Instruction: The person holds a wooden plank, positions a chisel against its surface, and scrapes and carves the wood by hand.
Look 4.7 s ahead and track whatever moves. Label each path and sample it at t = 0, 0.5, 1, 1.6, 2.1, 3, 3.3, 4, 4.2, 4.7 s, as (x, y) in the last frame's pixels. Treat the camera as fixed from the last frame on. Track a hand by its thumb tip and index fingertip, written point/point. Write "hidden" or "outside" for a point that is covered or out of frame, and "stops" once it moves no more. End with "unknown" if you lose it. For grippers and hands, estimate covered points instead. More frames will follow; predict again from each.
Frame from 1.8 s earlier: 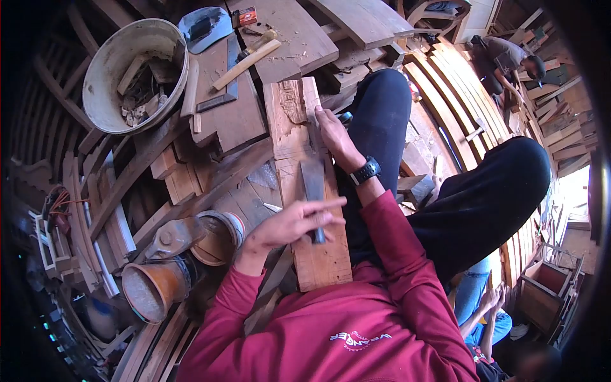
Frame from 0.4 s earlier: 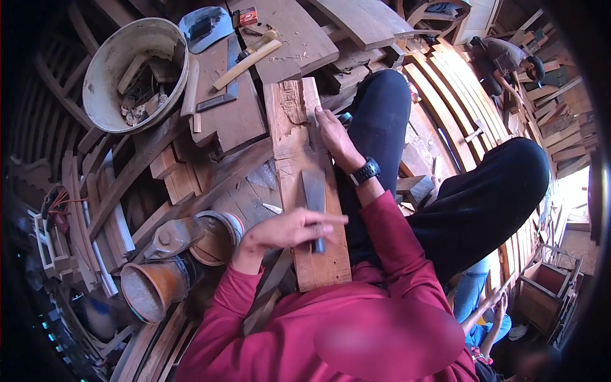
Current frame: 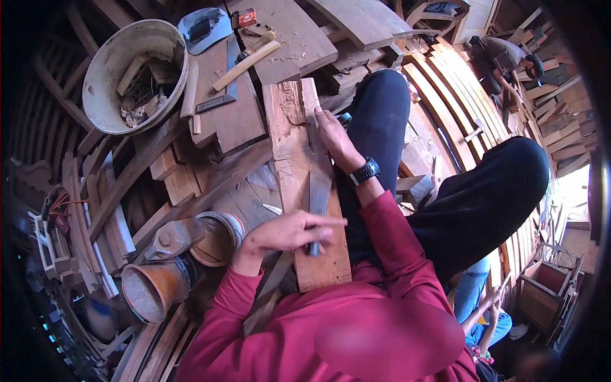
wide-bladed metal chisel: (317, 208) (319, 228) (319, 220) (312, 227) (329, 230) (325, 226) (324, 225) (317, 203) (319, 216) (314, 195)
left hand: (333, 234)/(347, 222) (332, 252)/(343, 244) (334, 242)/(345, 229) (324, 244)/(341, 218) (346, 275)/(355, 247) (339, 277)/(336, 255) (337, 272)/(333, 251) (337, 252)/(329, 233) (339, 263)/(329, 244) (344, 242)/(327, 225)

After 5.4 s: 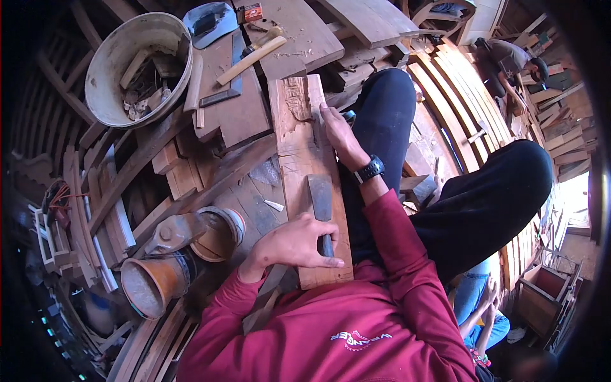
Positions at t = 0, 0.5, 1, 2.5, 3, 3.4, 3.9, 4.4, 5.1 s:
wide-bladed metal chisel: (323, 213) (326, 213) (323, 202) (326, 198) (323, 199) (328, 213) (327, 213) (328, 207) (317, 185)
left hand: (341, 266)/(327, 244) (346, 267)/(333, 243) (345, 256)/(330, 233) (349, 250)/(333, 232) (348, 251)/(332, 234) (352, 261)/(333, 246) (347, 265)/(332, 247) (346, 259)/(334, 243) (348, 233)/(333, 220)
right hand: (320, 104)/(314, 117) (321, 104)/(317, 116) (322, 102)/(317, 116) (321, 104)/(317, 116) (321, 104)/(318, 116) (322, 103)/(317, 115) (321, 104)/(317, 116) (322, 103)/(317, 114) (326, 114)/(336, 108)

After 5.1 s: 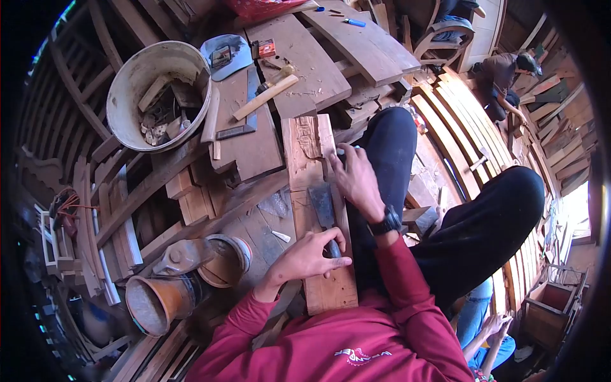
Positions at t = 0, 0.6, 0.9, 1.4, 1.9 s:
wide-bladed metal chisel: (326, 219) (327, 215) (338, 217) (336, 225) (339, 225)
left hand: (353, 262)/(340, 250) (352, 256)/(343, 244) (333, 256)/(338, 241) (239, 53)/(223, 55) (226, 65)/(220, 67)
right hand: (335, 154)/(343, 147) (339, 258)/(319, 226) (334, 264)/(329, 233) (348, 270)/(333, 245) (356, 268)/(337, 246)

